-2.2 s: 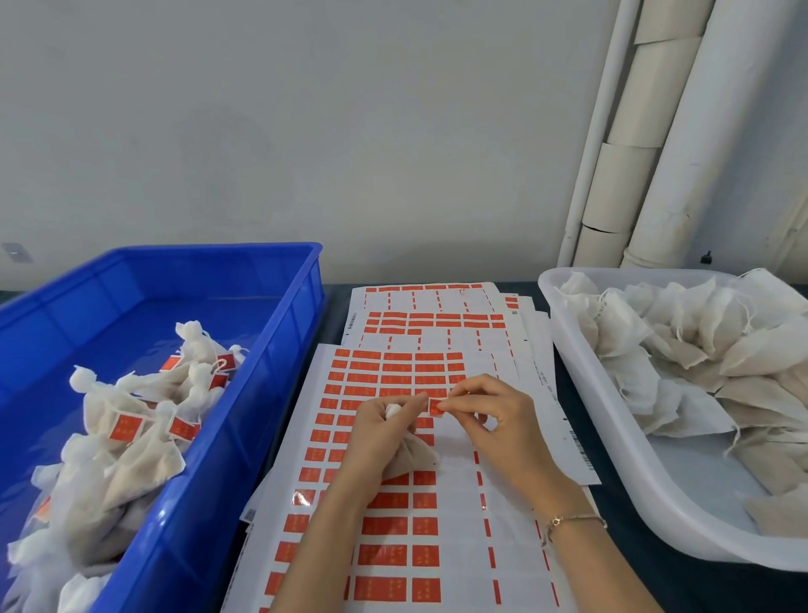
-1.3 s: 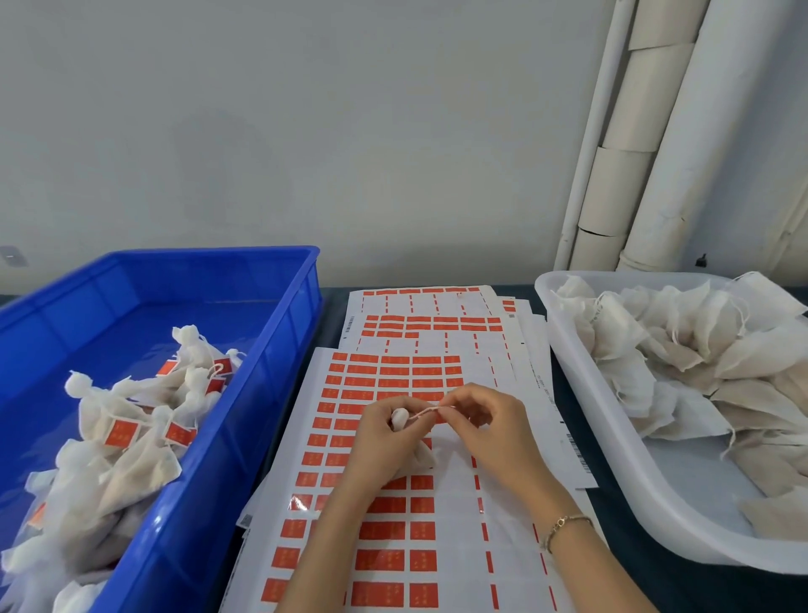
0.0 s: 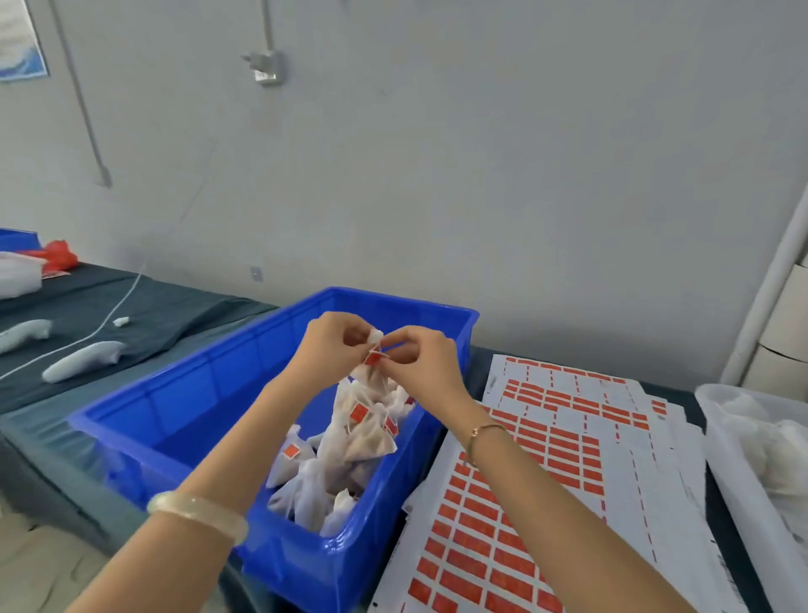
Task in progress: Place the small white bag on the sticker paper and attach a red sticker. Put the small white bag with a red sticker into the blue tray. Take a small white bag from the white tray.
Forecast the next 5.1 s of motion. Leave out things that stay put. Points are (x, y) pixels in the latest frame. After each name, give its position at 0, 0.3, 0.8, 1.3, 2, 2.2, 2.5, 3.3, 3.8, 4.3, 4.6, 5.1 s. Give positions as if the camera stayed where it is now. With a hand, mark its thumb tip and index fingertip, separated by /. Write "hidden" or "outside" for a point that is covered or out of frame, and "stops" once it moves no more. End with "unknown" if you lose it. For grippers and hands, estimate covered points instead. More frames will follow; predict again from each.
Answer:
small white drawstring bag: (370, 372) (394, 391) stops
small white drawstring bag: hidden hidden hidden outside outside outside outside outside (586, 507) (577, 515) (587, 509) (570, 523)
left hand: (370, 347)/(375, 345) (398, 347)/(413, 328) outside outside outside outside outside outside (603, 476)/(605, 482) (594, 491)/(588, 486) (599, 478)/(597, 471) (588, 476)/(593, 491)
right hand: (369, 354)/(378, 346) (411, 388)/(412, 369) outside outside outside outside outside outside (599, 471)/(602, 469) (572, 463)/(580, 460) (589, 464)/(584, 456) (602, 480)/(598, 467)

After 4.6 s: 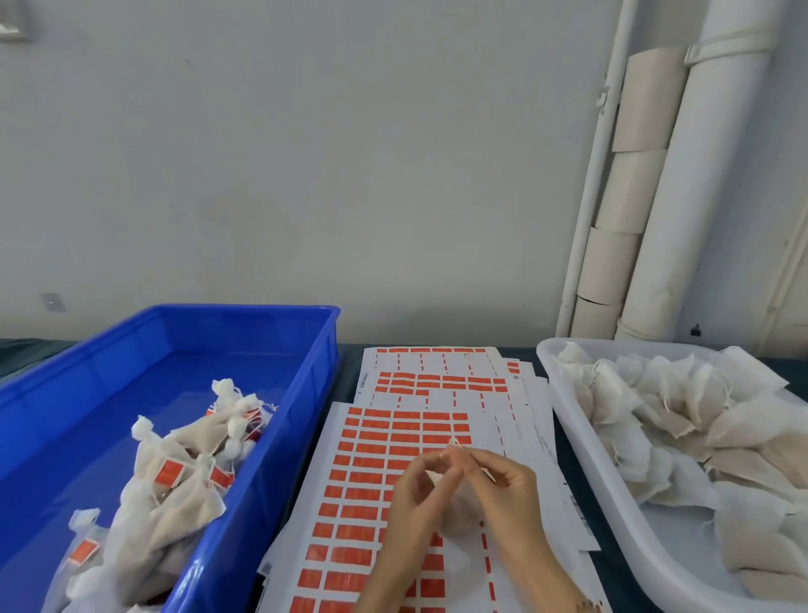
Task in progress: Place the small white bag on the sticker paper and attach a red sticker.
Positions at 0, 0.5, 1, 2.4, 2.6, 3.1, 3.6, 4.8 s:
small white drawstring bag: (457, 501) (444, 519) (435, 523) (434, 474) (439, 477) (451, 488) (448, 487) (452, 501)
left hand: (464, 464)/(463, 455) (454, 465)/(462, 476) (446, 467)/(451, 480) (451, 477)/(446, 449) (452, 476)/(452, 454) (444, 467)/(460, 459) (447, 466)/(454, 465) (441, 474)/(452, 455)
right hand: (452, 454)/(447, 446) (467, 464)/(463, 451) (484, 454)/(476, 442) (450, 481)/(446, 464) (453, 478)/(448, 460) (452, 468)/(453, 450) (454, 470)/(458, 454) (460, 489)/(461, 481)

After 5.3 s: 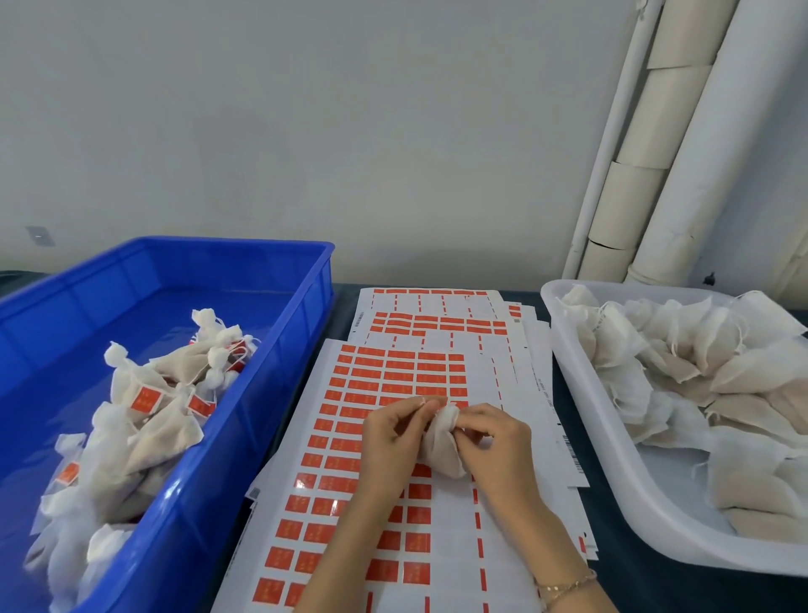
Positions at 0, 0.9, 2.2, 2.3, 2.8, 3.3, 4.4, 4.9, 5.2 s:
small white drawstring bag: (443, 444) (435, 453) (426, 425) (432, 431) (425, 431) (411, 434) (399, 422) hidden hidden
sheet of red stickers: (405, 476) (405, 476) (405, 476) (405, 476) (405, 476) (405, 476) (407, 466) (409, 453) (408, 458)
left hand: (433, 405)/(443, 393) (442, 409)/(456, 404) (457, 410)/(448, 397) (461, 416)/(453, 401) (455, 411)/(459, 408) (411, 397)/(428, 393) (403, 396)/(418, 386) (452, 396)/(451, 376) (457, 406)/(452, 380)
right hand: (445, 425)/(441, 412) (432, 438)/(435, 414) (472, 398)/(473, 391) (469, 398)/(472, 392) (479, 398)/(484, 390) (461, 406)/(463, 400) (459, 403)/(461, 389) (486, 397)/(474, 381) (467, 399)/(479, 357)

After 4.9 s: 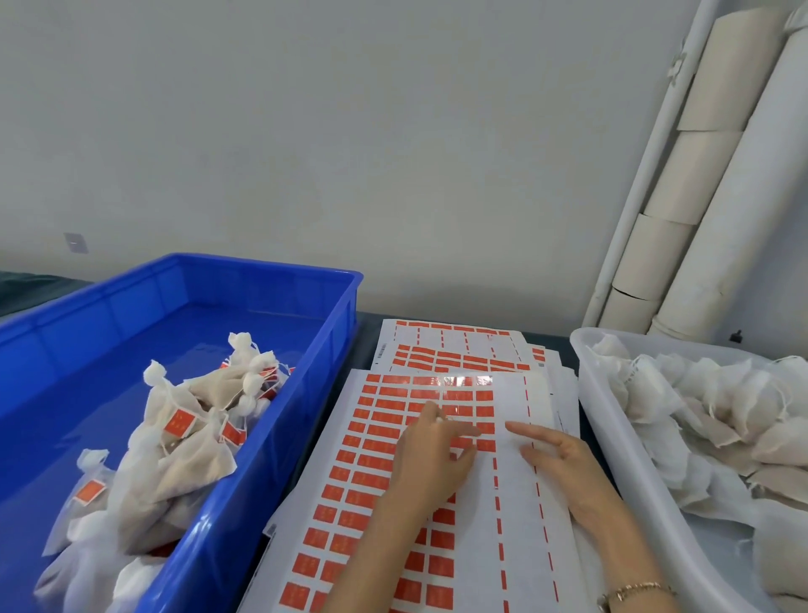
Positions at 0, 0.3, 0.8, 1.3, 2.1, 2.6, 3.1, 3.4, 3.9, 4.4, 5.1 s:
red sticker: hidden hidden hidden hidden (484, 434) (482, 434) (471, 425) (444, 407) (472, 417) (487, 441) (499, 439)
left hand: (479, 441)/(478, 420) (484, 452)/(478, 424) (488, 447)/(486, 411) (491, 445)/(490, 412) (486, 439)/(488, 417) (491, 442)/(487, 422) (476, 427)/(473, 415) (440, 400)/(435, 395) (468, 417)/(474, 408) (458, 427)/(462, 418) (497, 454)/(500, 455)
right hand: (514, 445)/(503, 427) (494, 446)/(508, 402) (506, 442)/(518, 389) (509, 433)/(507, 425) (508, 430)/(505, 422) (506, 430)/(507, 421) (508, 429)/(517, 416) (510, 436)/(544, 405) (488, 429)/(491, 413) (478, 428)/(461, 435) (502, 422)/(506, 422)

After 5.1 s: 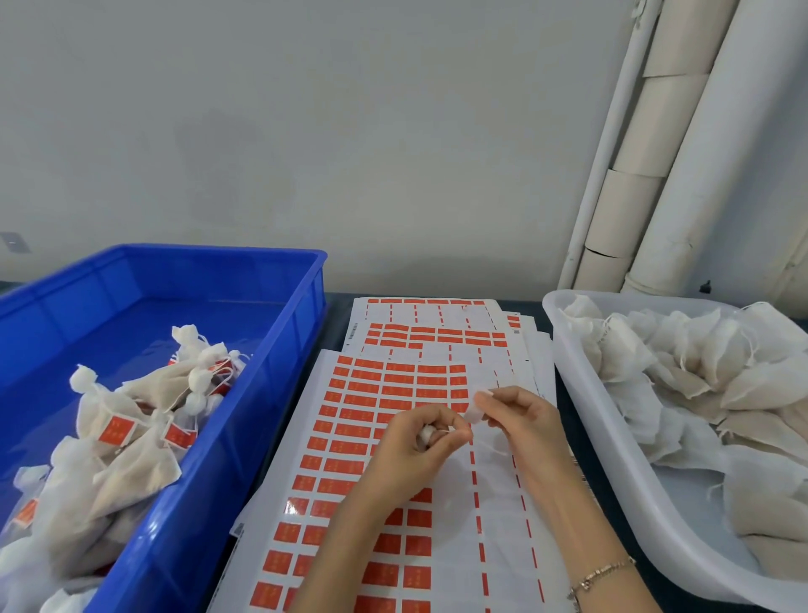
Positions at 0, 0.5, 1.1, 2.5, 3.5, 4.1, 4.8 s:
small white drawstring bag: (427, 439) (414, 430) (417, 431) (408, 433) (404, 466) (411, 431) (249, 444)
red sticker: (473, 412) (463, 420) (458, 420) (452, 414) (449, 404) (455, 420) (290, 445)
left hand: (470, 428)/(473, 429) (452, 409)/(452, 411) (453, 409)/(455, 410) (448, 408)/(453, 410) (441, 406)/(443, 411) (447, 409)/(453, 415) (246, 402)/(255, 368)
right hand: (475, 394)/(480, 394) (460, 402)/(464, 404) (456, 404)/(455, 393) (456, 410)/(458, 406) (454, 421)/(448, 402) (451, 407)/(451, 405) (284, 426)/(268, 407)

